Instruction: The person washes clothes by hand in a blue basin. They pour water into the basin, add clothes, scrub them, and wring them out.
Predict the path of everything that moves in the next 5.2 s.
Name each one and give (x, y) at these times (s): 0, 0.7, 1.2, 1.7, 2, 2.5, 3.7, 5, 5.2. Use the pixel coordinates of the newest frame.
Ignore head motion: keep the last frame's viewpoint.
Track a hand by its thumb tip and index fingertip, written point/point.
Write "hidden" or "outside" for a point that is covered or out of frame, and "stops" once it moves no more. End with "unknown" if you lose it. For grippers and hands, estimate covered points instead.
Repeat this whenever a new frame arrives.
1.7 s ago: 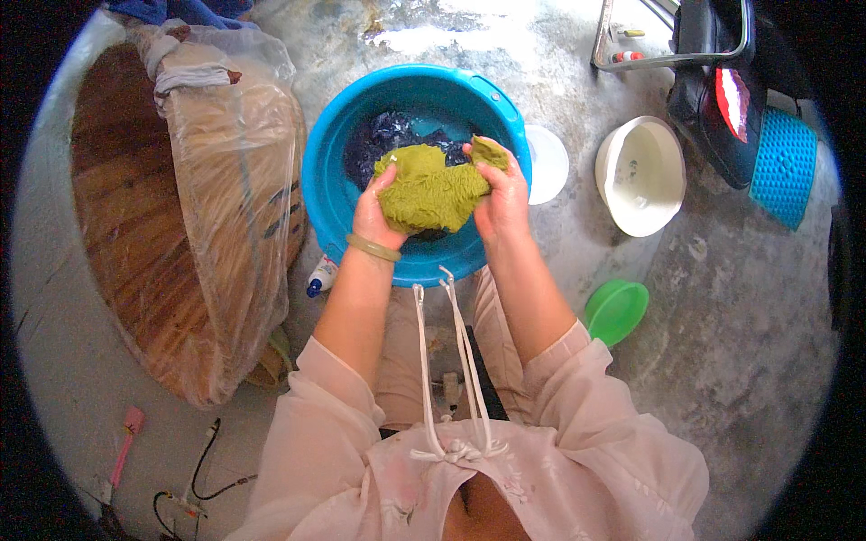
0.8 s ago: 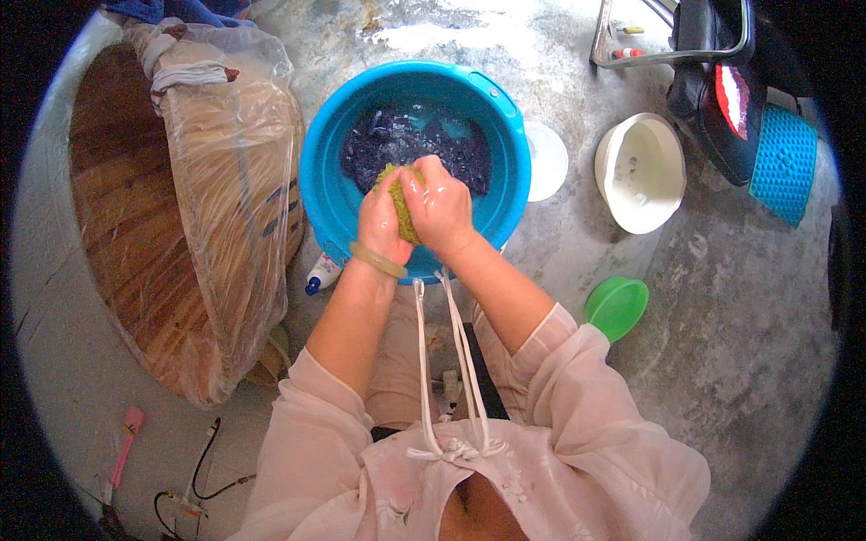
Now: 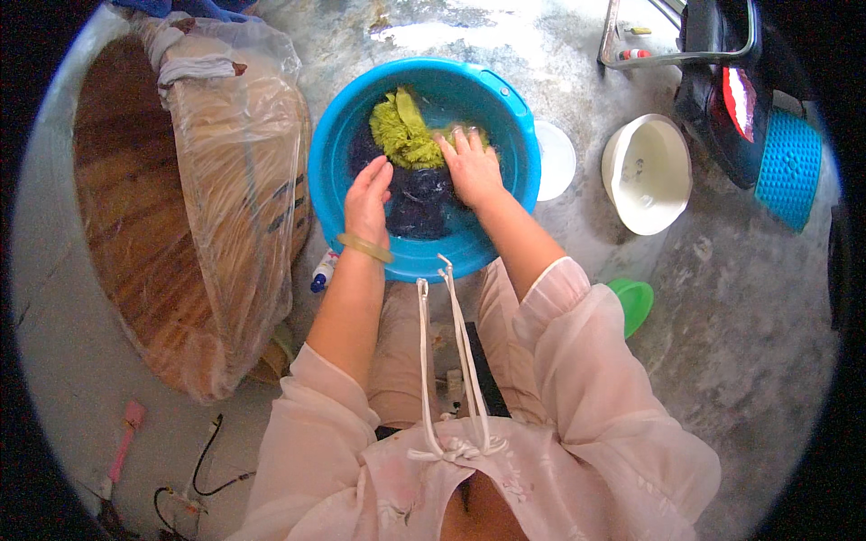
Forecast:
green fuzzy cloth: (413, 135) (423, 204) (446, 201) (449, 205) (419, 212) (428, 190) (444, 212) (472, 182) (472, 182)
larger navy cloth: (418, 199) (418, 199) (418, 199) (418, 199) (418, 199) (418, 199) (418, 199) (391, 186) (393, 186)
left hand: (386, 166)/(384, 158) (404, 154)/(438, 157) (412, 203)/(432, 180) (402, 187)/(447, 188) (386, 182)/(423, 178) (405, 182)/(422, 180) (437, 240)/(434, 225) (361, 169)/(385, 155) (364, 176)/(394, 167)
right hand: (460, 165)/(440, 133) (425, 256)/(404, 224) (472, 157)/(474, 135) (471, 184)/(462, 152) (403, 249)/(402, 197) (411, 197)/(423, 178) (419, 164)/(455, 128) (420, 223)/(392, 182) (391, 234)/(381, 190)

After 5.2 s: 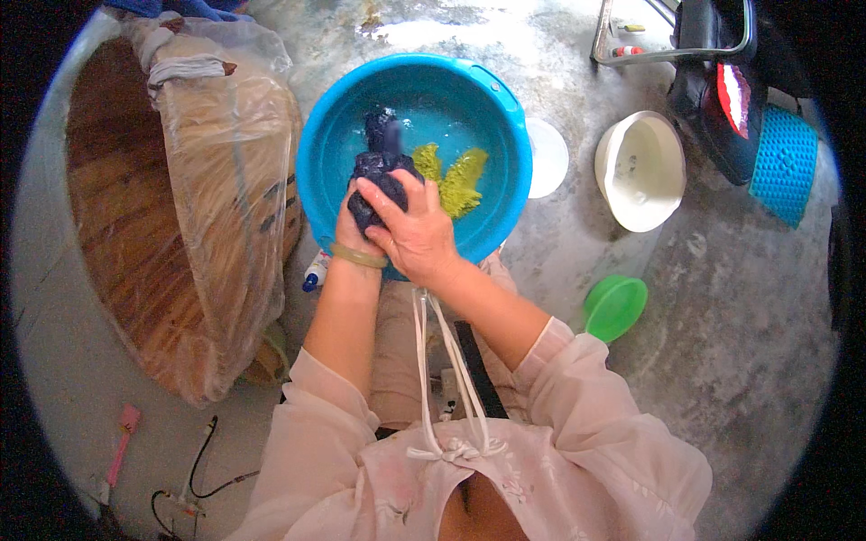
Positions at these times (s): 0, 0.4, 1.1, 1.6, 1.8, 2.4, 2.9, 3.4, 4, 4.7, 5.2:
larger navy cloth: (379, 184) (398, 187) (388, 147) (352, 224) (359, 224) (387, 178) (391, 149) (360, 223) (390, 188) (368, 182) (397, 131)
left hand: (351, 174)/(380, 165) (395, 185)/(392, 168) (348, 170)/(362, 163) (353, 152)/(384, 149) (366, 178)/(382, 174) (373, 180)/(368, 154) (346, 172)/(359, 169) (344, 162)/(380, 157) (369, 183)/(359, 163) (383, 179)/(345, 147) (362, 196)/(334, 170)
right hand: (376, 231)/(366, 187) (403, 133)/(400, 143) (440, 158)/(434, 142) (374, 278)/(364, 234) (370, 259)/(373, 225) (403, 132)/(407, 133) (446, 161)/(445, 134) (365, 280)/(361, 239) (412, 152)/(416, 149) (381, 223)/(384, 156) (440, 146)/(454, 132)

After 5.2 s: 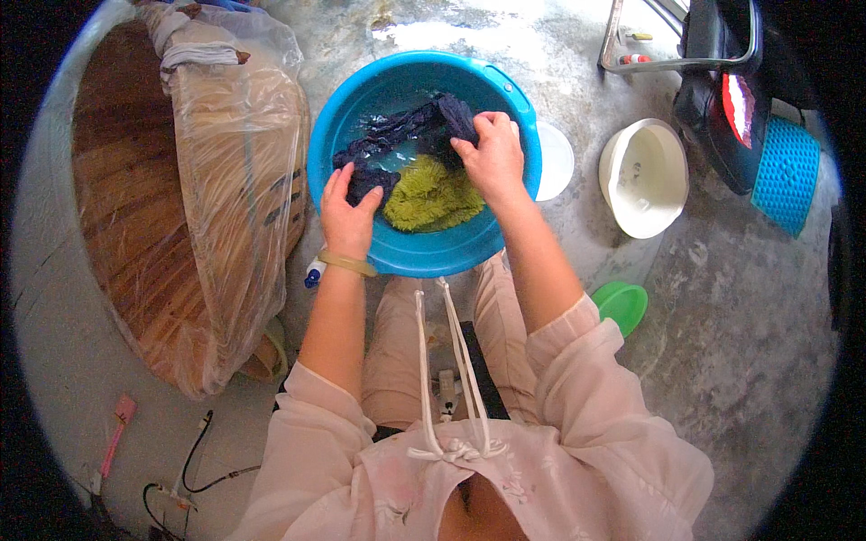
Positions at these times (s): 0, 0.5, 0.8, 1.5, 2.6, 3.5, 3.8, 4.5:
larger navy cloth: (419, 124) (418, 139) (424, 137) (398, 224) (410, 186) (431, 125) (396, 182) (446, 192)
smaller navy cloth: (368, 180) (378, 149) stops
left hand: (375, 190)/(348, 163) (378, 172)/(382, 169) (362, 162)/(379, 164) (380, 156)/(415, 162) (390, 163)/(410, 152) (368, 153)/(388, 155) (373, 141)/(407, 142) (408, 185)/(439, 169)
right hand: (456, 144)/(471, 131) (426, 177)/(424, 172) (440, 173)/(434, 158) (441, 287)/(432, 267) (415, 146)/(427, 151) (473, 144)/(476, 128) (413, 246)/(410, 225) (491, 151)/(469, 137)

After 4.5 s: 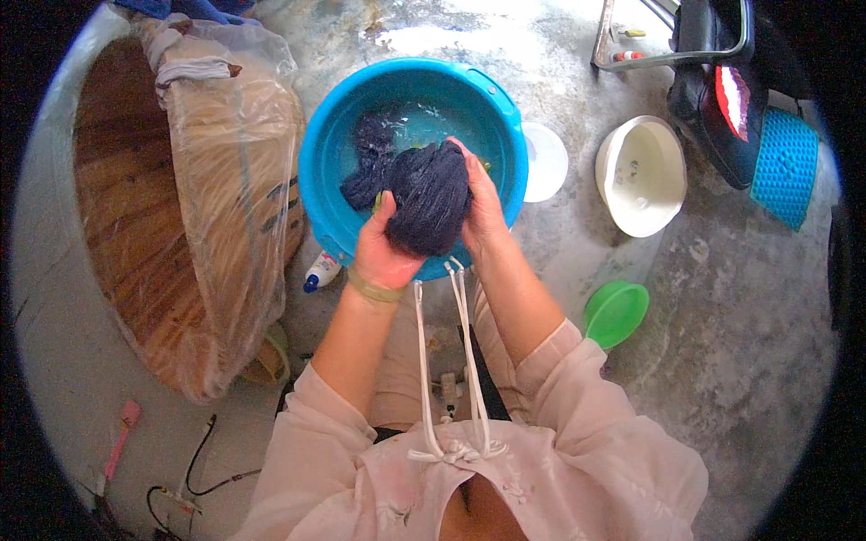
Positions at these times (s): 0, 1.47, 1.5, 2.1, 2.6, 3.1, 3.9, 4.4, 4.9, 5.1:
larger navy cloth: (428, 197) (431, 224) (434, 225) (430, 202) (420, 192) (410, 199) (241, 254) (237, 233) (218, 243) (218, 243)
left hand: (388, 193)/(421, 175) (405, 221)/(449, 200) (406, 222)/(448, 201) (466, 220)/(444, 186) (454, 193)/(431, 187) (440, 231)/(377, 184) (201, 264)/(189, 250) (223, 227)/(185, 216) (248, 219)/(209, 204) (339, 212)/(322, 185)
right hand: (471, 154)/(451, 142) (448, 178)/(404, 139) (434, 184)/(402, 151) (400, 160)/(411, 158) (418, 163)/(423, 158) (400, 169)/(401, 159) (299, 207)/(292, 195) (265, 224)/(265, 214) (324, 200)/(317, 193) (381, 169)/(377, 151)

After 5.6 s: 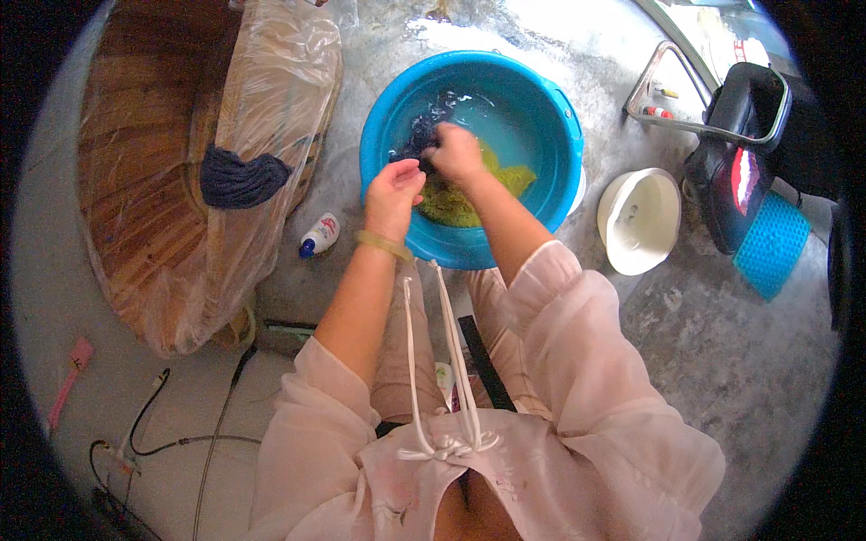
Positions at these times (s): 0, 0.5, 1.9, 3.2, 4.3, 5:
smaller navy cloth: (424, 142) (440, 179) (446, 152) (436, 174) (451, 189) (472, 175)
left hand: (422, 174)/(417, 163) (416, 127)/(440, 138) (428, 124)/(452, 136) (435, 125)/(449, 131) (441, 160)/(443, 146) (482, 169)/(479, 148)
right hand: (428, 155)/(437, 140) (430, 219)/(431, 197) (436, 183)/(446, 177) (447, 150)/(458, 154) (486, 198)/(463, 178) (481, 149)/(470, 128)

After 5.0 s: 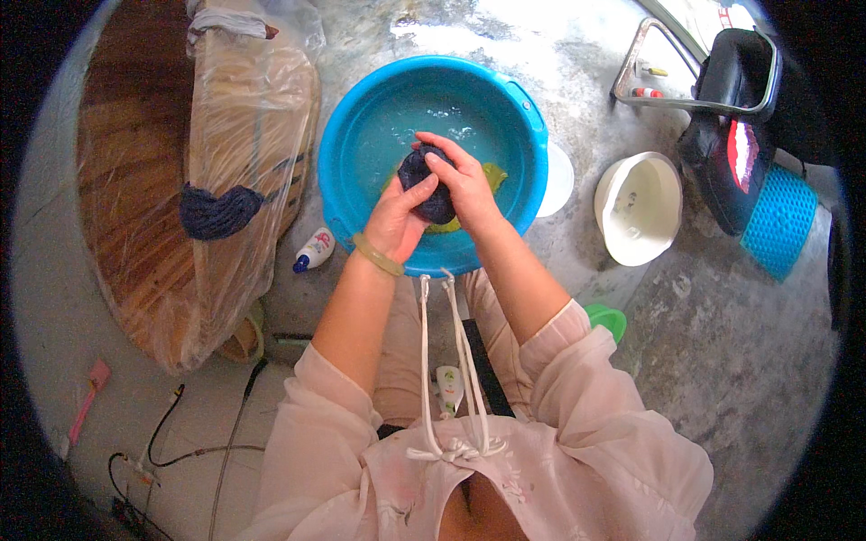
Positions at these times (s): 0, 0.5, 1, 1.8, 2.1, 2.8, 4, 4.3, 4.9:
green fuzzy cloth: (474, 187) (474, 187) (474, 187) (474, 187) (474, 187) (474, 187) (427, 193) (427, 200) (418, 249)
smaller navy cloth: (428, 184) (414, 185) (413, 182) (412, 178) (331, 193) (196, 221) (220, 217) stops
left hand: (430, 178)/(432, 155) (445, 222)/(449, 189) (440, 191)/(431, 180) (423, 203)/(401, 172) (329, 206)/(296, 176) (178, 227)/(144, 221) (386, 193)/(384, 183) (392, 182)/(397, 188) (398, 177)/(416, 177)
right hand: (429, 157)/(419, 137) (404, 178)/(387, 158) (399, 149)/(408, 154) (403, 164)/(410, 142) (376, 184)/(372, 168) (262, 249)/(242, 211) (436, 215)/(440, 204) (437, 233)/(443, 212) (387, 282)/(406, 245)

